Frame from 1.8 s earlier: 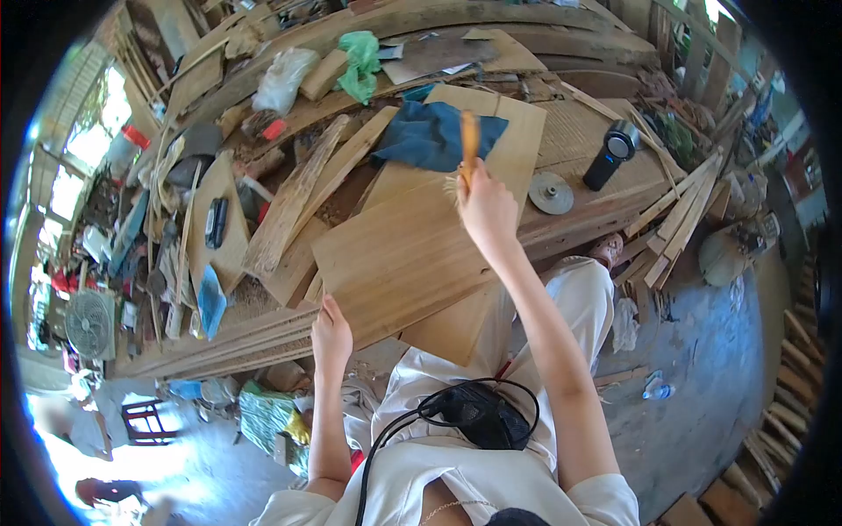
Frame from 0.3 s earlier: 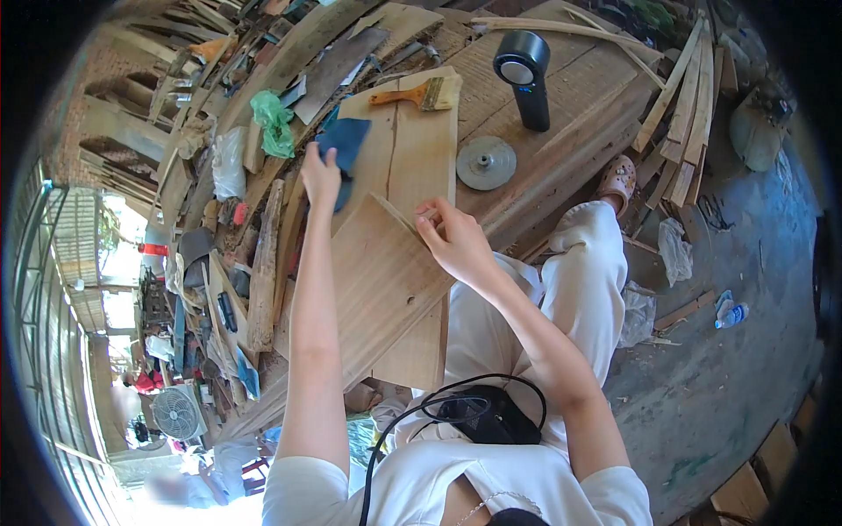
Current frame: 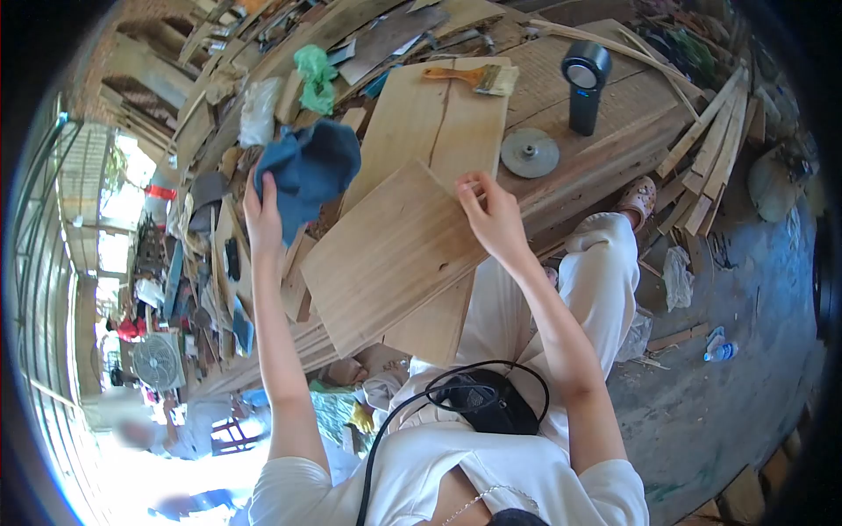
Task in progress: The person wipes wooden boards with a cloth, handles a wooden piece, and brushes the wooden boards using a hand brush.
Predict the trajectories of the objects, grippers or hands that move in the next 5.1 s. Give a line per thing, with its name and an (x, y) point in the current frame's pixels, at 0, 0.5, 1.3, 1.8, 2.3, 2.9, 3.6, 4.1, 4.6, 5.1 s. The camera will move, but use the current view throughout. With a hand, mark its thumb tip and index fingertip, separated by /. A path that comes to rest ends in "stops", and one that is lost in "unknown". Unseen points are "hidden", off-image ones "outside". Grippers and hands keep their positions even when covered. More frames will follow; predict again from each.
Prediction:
blue cloth: (308, 172) (371, 202) (338, 250) (394, 201) (337, 236) (339, 252) (342, 249) (362, 277) (408, 229) (379, 208)
left hand: (268, 171)/(268, 160) (389, 209)/(373, 173) (341, 250)/(323, 228) (415, 191)/(395, 167) (356, 225)/(334, 210) (340, 258)/(322, 241) (355, 247)/(329, 231) (376, 284)/(352, 257) (450, 237)/(430, 200) (407, 191)/(380, 171)
right hand: (463, 187)/(464, 185) (440, 210)/(437, 177) (444, 205)/(439, 176) (455, 198)/(451, 183) (457, 178)/(451, 172) (460, 180)/(453, 166) (472, 178)/(459, 160) (478, 176)/(464, 157) stops

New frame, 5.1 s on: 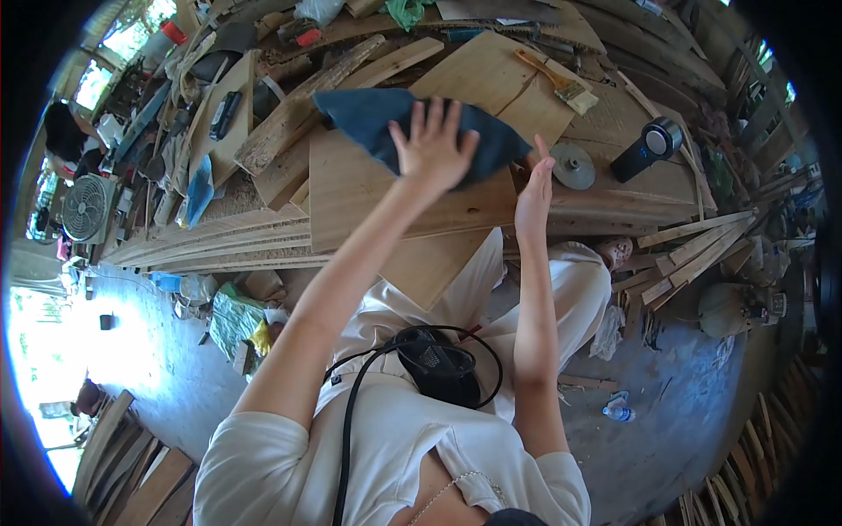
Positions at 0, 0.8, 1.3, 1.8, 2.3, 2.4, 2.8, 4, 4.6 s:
blue cloth: (421, 134) (412, 147) (433, 128) (342, 149) (366, 183) (365, 181) (368, 180) (350, 175) (352, 179)
rectangular wooden board: (410, 181) (394, 178) (395, 174) (406, 181) (381, 178) (381, 178) (399, 178) (406, 176) (418, 182)
left hand: (470, 134)/(451, 103) (464, 177)/(455, 135) (482, 140)/(474, 108) (374, 151)/(364, 124) (397, 202)/(395, 167) (311, 160)/(329, 141) (295, 174)/(292, 161) (303, 181)/(282, 154) (308, 182)/(292, 153)
right hand: (556, 159)/(538, 136) (549, 157)/(536, 135) (548, 158)/(535, 135) (549, 159)/(534, 138) (495, 145)/(513, 119) (379, 153)/(390, 112) (338, 192)/(333, 156) (318, 158)/(318, 131) (311, 162)/(314, 133)

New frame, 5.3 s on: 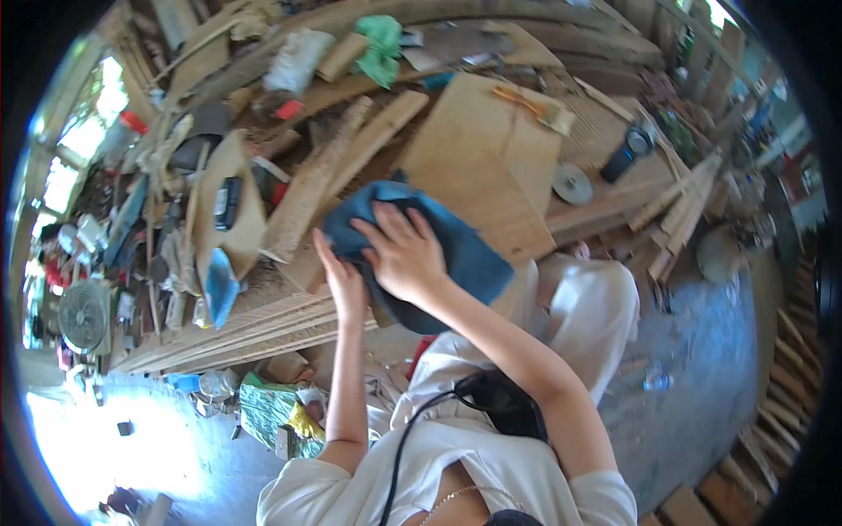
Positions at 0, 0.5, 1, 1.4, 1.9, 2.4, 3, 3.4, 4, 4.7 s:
blue cloth: (414, 254) (428, 242) (518, 204) (439, 247) (461, 206) (475, 217) (437, 249) (462, 206) (487, 203) (487, 198)
left hand: (341, 258)/(313, 229) (345, 260)/(315, 228) (343, 262)/(321, 225) (343, 259)/(329, 224) stops
right hand: (368, 249)/(362, 220) (382, 239)/(377, 209) (486, 188)/(488, 163) (397, 248)/(387, 219) (409, 196)/(406, 171) (457, 216)/(450, 189) (405, 263)/(392, 235) (421, 202)/(419, 175) (457, 202)/(450, 176) (457, 196)/(454, 167)

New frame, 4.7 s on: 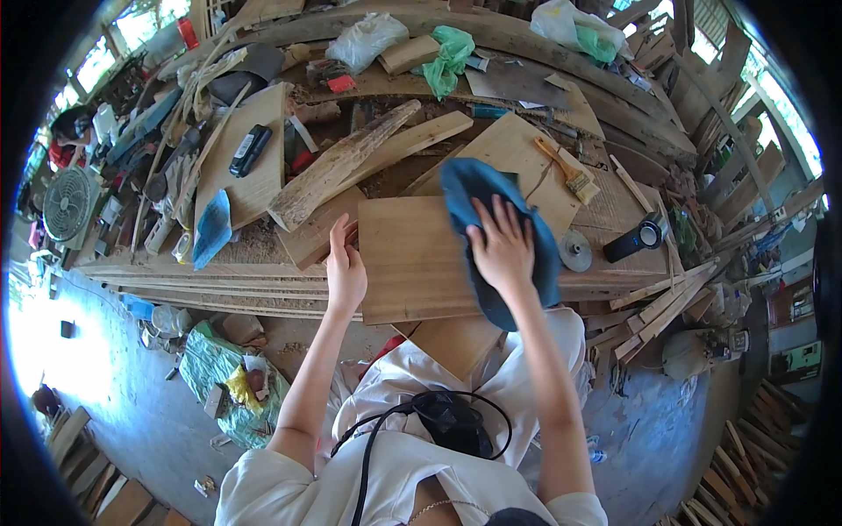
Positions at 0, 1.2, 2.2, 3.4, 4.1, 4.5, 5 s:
blue cloth: (500, 239) (527, 255) (432, 244) (492, 282) (523, 295) (464, 297) (439, 298)
left hand: (349, 247)/(346, 215) (346, 244)/(348, 215) (346, 248)/(340, 216) (348, 247)/(344, 214) (350, 246)/(349, 213) (351, 240)/(347, 217) (362, 236)/(359, 215)
right hand: (474, 228)/(480, 200) (492, 246)/(497, 233) (375, 228)/(368, 206) (447, 258)/(447, 232) (479, 316)/(474, 276) (428, 308)/(405, 287) (393, 311)/(376, 287)

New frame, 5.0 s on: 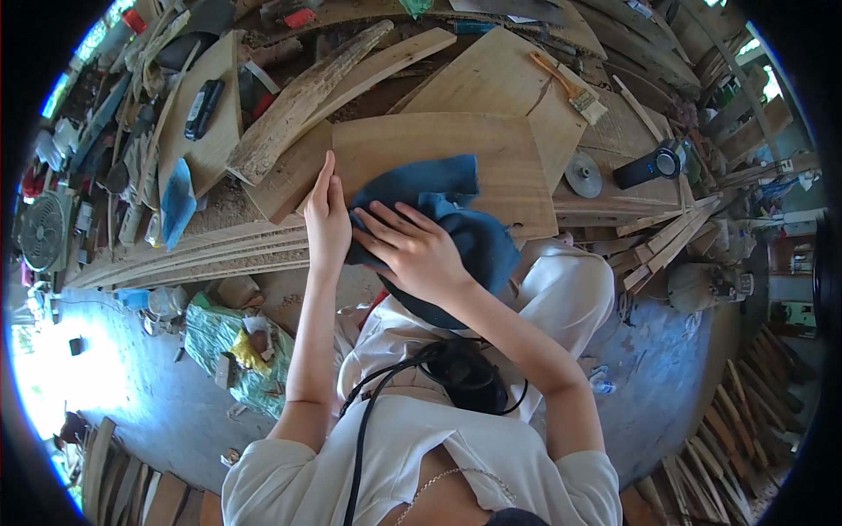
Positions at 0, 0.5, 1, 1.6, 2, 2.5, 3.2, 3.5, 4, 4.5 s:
blue cloth: (434, 237) (537, 233) (523, 226) (436, 240) (556, 228) (461, 247) (442, 243) (544, 247) (478, 242) (442, 240)
right hand: (381, 257)/(357, 233) (484, 252)/(489, 200) (475, 256)/(461, 212) (381, 258)/(366, 219) (534, 239)/(518, 217) (414, 249)/(389, 234) (390, 259)/(368, 245) (513, 249)/(506, 223) (419, 263)/(411, 213) (377, 265)/(373, 201)

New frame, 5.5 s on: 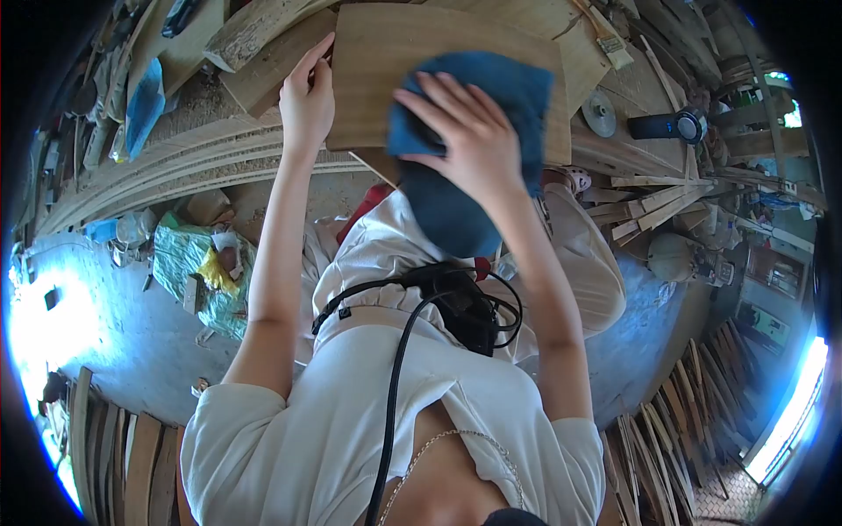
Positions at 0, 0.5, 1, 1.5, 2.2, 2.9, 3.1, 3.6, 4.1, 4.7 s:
blue cloth: (467, 145) (437, 132) (546, 135) (483, 142) (453, 106) (529, 154) (539, 154) (561, 159) (565, 137) (553, 39)
rectangular wooden board: (445, 85) (452, 83) (454, 82) (444, 78) (449, 78) (457, 66) (477, 57) (573, 71) (513, 51) (516, 64)
left hand: (322, 60)/(331, 38) (318, 57)/(330, 32) (321, 62)/(333, 37) (326, 45)/(328, 34) (339, 35)/(327, 33) (378, 4)/(342, 5) outside unknown
right hand: (413, 155)/(405, 94) (373, 156)/(360, 91) (513, 164)/(524, 106) (410, 160)/(424, 75) (383, 73)/(381, 35) (574, 101)/(588, 84) (592, 116)/(604, 96) (633, 143)/(619, 125) (645, 130)/(634, 113) outside

